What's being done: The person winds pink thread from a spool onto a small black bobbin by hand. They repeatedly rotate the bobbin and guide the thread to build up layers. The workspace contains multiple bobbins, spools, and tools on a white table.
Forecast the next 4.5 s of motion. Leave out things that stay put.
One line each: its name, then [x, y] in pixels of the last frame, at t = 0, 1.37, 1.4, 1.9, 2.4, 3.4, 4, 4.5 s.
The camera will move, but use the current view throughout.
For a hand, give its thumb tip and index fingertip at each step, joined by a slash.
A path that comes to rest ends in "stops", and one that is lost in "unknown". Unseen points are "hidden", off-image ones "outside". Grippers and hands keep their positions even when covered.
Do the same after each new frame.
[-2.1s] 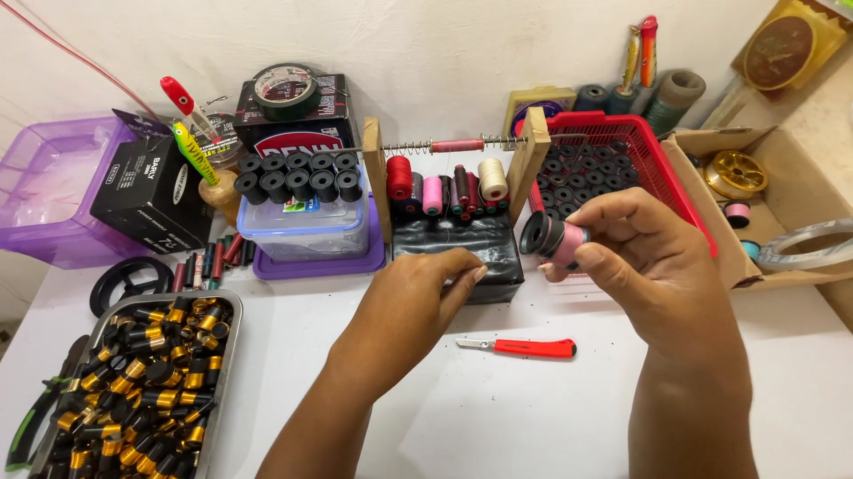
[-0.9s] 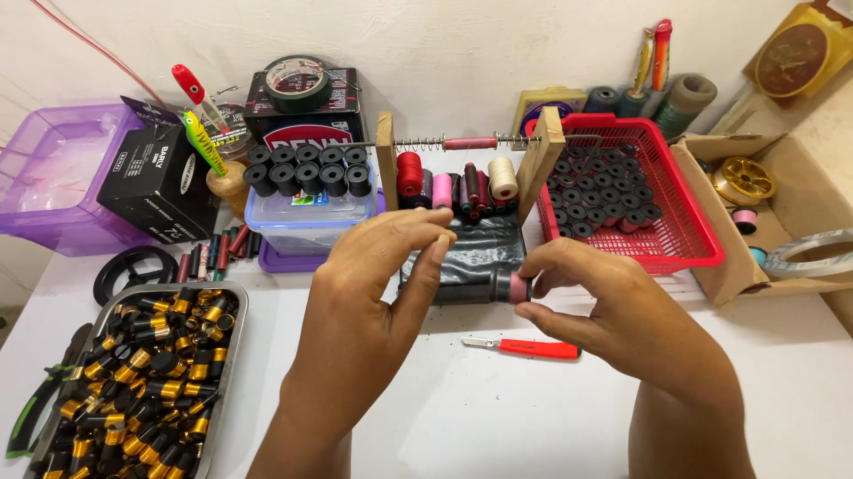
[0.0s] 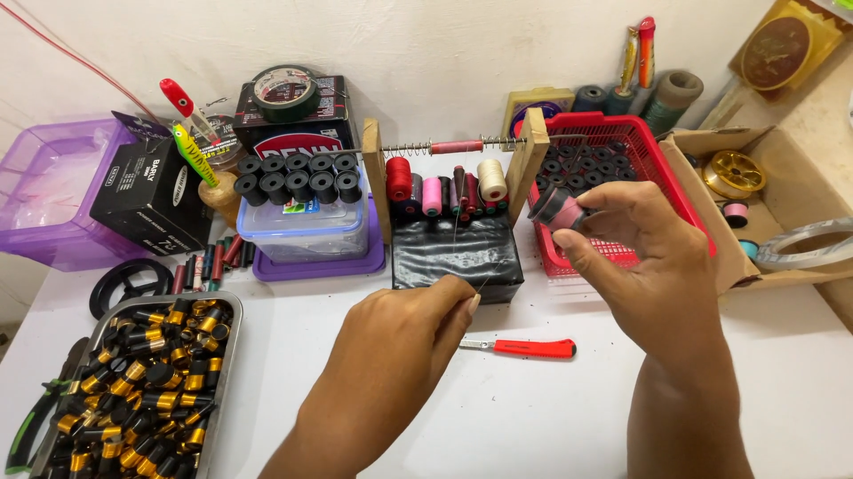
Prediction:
black bobbin wound with pink thread: [558, 212] [522, 357] [522, 362] [498, 314] [524, 249] [559, 236] [532, 276] [509, 386]
strand of pink thread: [480, 289] [459, 269] [457, 269] [431, 261] [444, 282] hidden hidden [438, 254]
left hand: [469, 304]/[458, 315] [446, 249]/[450, 252] [443, 246]/[449, 247] [408, 248]/[418, 236] [434, 303]/[440, 288] [473, 287]/[467, 303] [471, 270]/[470, 279] [426, 223]/[440, 229]
right hand: [560, 236]/[582, 207] [550, 367]/[534, 337] [548, 372]/[532, 342] [509, 339]/[509, 313] [523, 278]/[535, 251] [585, 246]/[588, 218] [561, 284]/[553, 258] [531, 393]/[521, 370]

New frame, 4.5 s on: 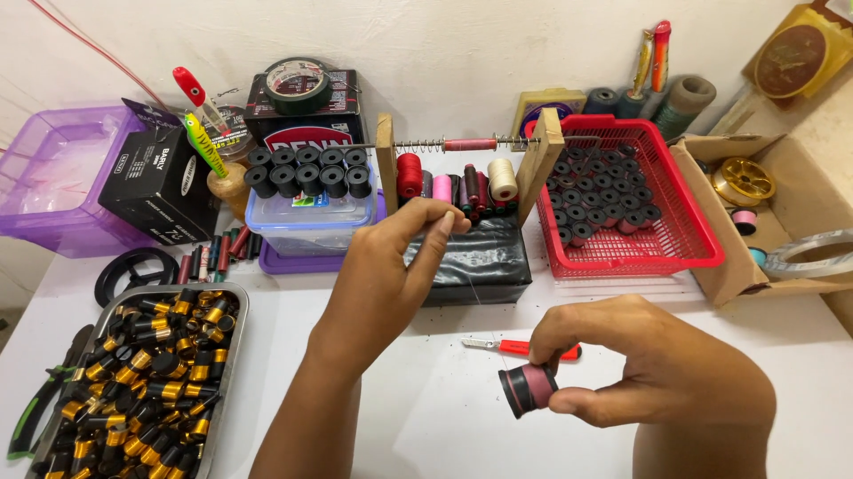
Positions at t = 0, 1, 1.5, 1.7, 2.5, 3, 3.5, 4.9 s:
black bobbin wound with pink thread: [528, 387] [569, 230] [594, 229] [582, 243] [520, 374] [528, 281] [574, 224] [515, 328]
strand of pink thread: [460, 253] [470, 302] [464, 281] [462, 273] [452, 240] [445, 252] [473, 304] [451, 237]
left hand: [450, 221]/[461, 228] [456, 324]/[455, 317] [473, 289]/[466, 301] [477, 283]/[472, 294] [433, 222]/[447, 210] [435, 280]/[445, 259] [460, 323]/[456, 325] [428, 225]/[440, 222]
right hand: [550, 395]/[540, 371] [569, 259]/[589, 233] [614, 253]/[626, 221] [605, 262]/[614, 232] [543, 390]/[539, 365] [531, 310]/[541, 288] [573, 251]/[597, 221] [528, 356]/[530, 323]

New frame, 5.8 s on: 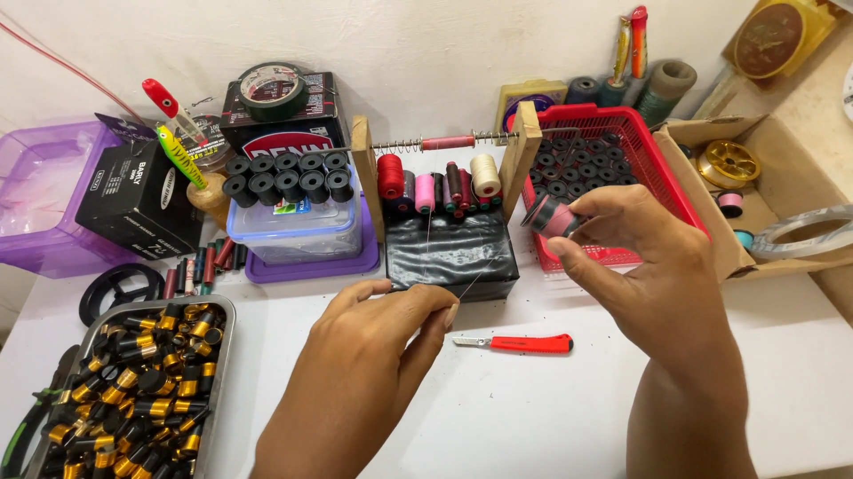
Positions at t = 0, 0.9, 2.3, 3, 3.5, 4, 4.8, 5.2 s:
black bobbin wound with pink thread: [553, 220] [542, 279] [539, 225] [548, 237] [520, 270] [493, 336] [508, 248] [542, 223]
strand of pink thread: [460, 298] hidden [453, 301] hidden hidden [452, 265] [442, 281] [467, 294]
left hand: [447, 316]/[446, 317] [462, 258]/[468, 258] [440, 320]/[440, 321] [458, 276]/[454, 293] [455, 259]/[454, 265] [439, 243]/[446, 247] [430, 303]/[440, 291] [454, 311]/[456, 311]
right hand: [552, 244]/[574, 216] [575, 295]/[563, 256] [541, 254]/[562, 224] [571, 257]/[581, 225] [547, 285]/[543, 253] [514, 352]/[507, 323] [512, 277]/[520, 249] [548, 248]/[561, 216]

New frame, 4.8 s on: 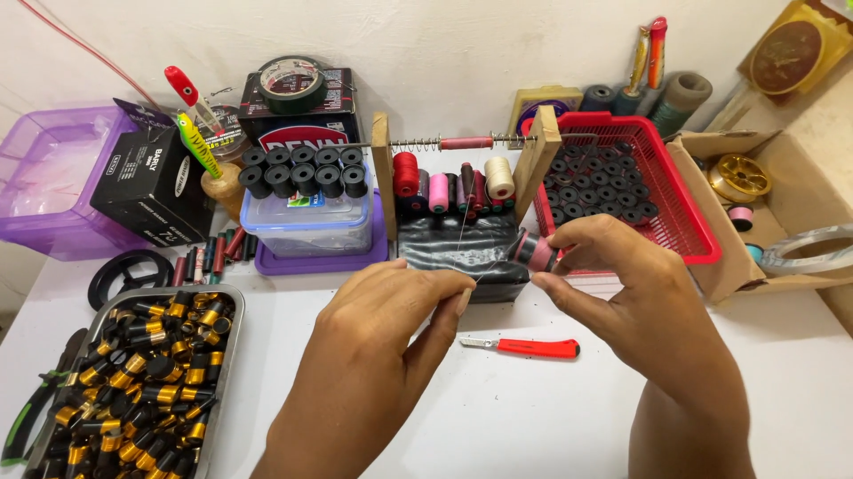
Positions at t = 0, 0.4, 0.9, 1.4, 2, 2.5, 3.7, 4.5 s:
black bobbin wound with pink thread: [534, 253] [570, 229] [585, 218] [585, 216] [578, 217] [557, 238] [515, 289] [547, 251]
strand of pink thread: [473, 282] [494, 297] [501, 287] hidden hidden hidden hidden [500, 280]
left hand: [461, 304]/[470, 292] [481, 313]/[482, 313] [491, 301]/[487, 308] [497, 294]/[495, 300] [500, 289]/[499, 295] [502, 276]/[499, 282] [455, 262]/[461, 246] [489, 298]/[494, 289]
right hand: [537, 282]/[546, 254] [575, 255]/[590, 223] [585, 252]/[609, 208] [593, 249]/[608, 206] [581, 255]/[600, 205] [572, 264]/[572, 228] [523, 320]/[523, 284] [551, 284]/[559, 242]

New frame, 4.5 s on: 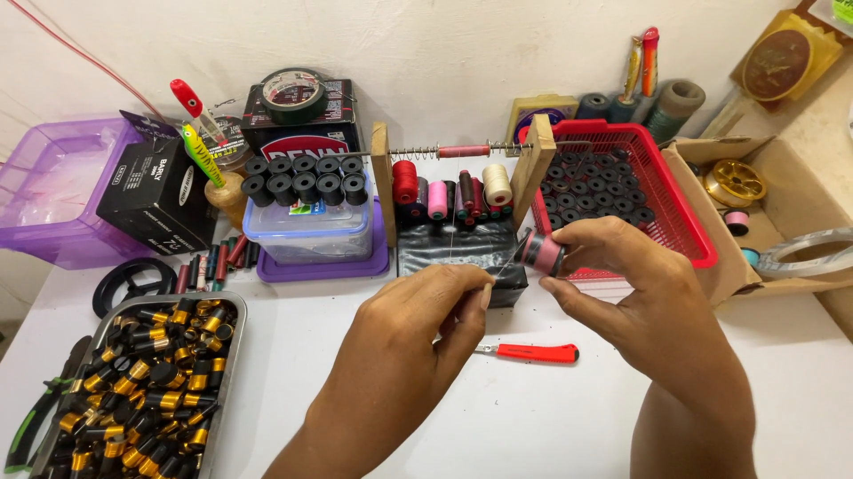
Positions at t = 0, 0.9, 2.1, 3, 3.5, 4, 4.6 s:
black bobbin wound with pink thread: [541, 253] [564, 250] [518, 295] [566, 236] [581, 234] [558, 260] [531, 352]
strand of pink thread: [494, 279] hidden hidden [498, 305] hidden hidden [475, 261]
left hand: [484, 297]/[489, 289] [504, 286]/[506, 292] [443, 251]/[449, 240] [490, 321]/[487, 295] [497, 295]/[496, 299] [505, 278]/[506, 277] [466, 233]/[473, 230]
right hand: [545, 285]/[552, 244] [585, 272]/[581, 241] [527, 324]/[528, 290] [565, 270]/[587, 231] [599, 252]/[597, 226] [582, 272]/[570, 252] [559, 363]/[539, 338]

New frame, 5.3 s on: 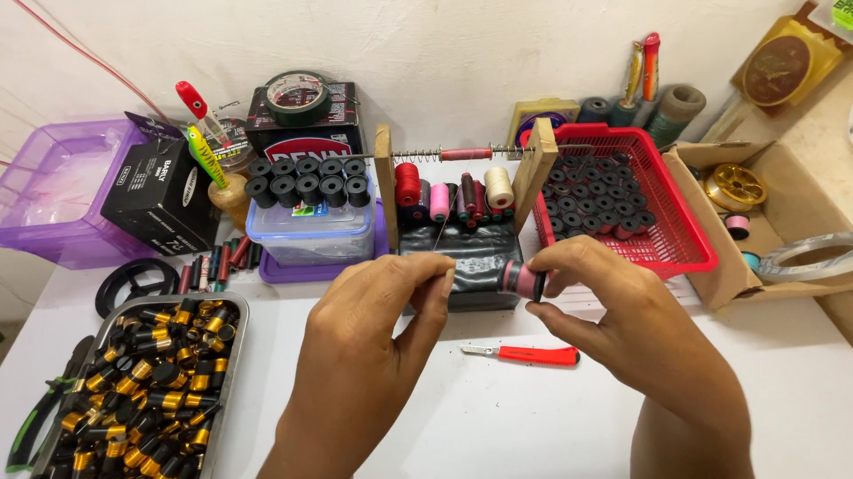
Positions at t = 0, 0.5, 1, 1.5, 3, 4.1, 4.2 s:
black bobbin wound with pink thread: [522, 279] [557, 258] [588, 234] [586, 241] [520, 299] [563, 248] [566, 245]
strand of pink thread: [450, 261] [478, 299] [493, 304] hidden hidden [493, 294] [499, 298]
left hand: [445, 285]/[448, 269] [464, 321]/[468, 309] [483, 317]/[479, 321] [501, 300]/[488, 317] [445, 259]/[457, 245] [482, 312]/[483, 311] [489, 314]/[490, 312]
right hand: [534, 309]/[532, 279] [559, 290]/[570, 251] [589, 266]/[610, 227] [597, 265]/[604, 236] [529, 332]/[530, 294] [567, 284]/[581, 241] [568, 280]/[586, 241]

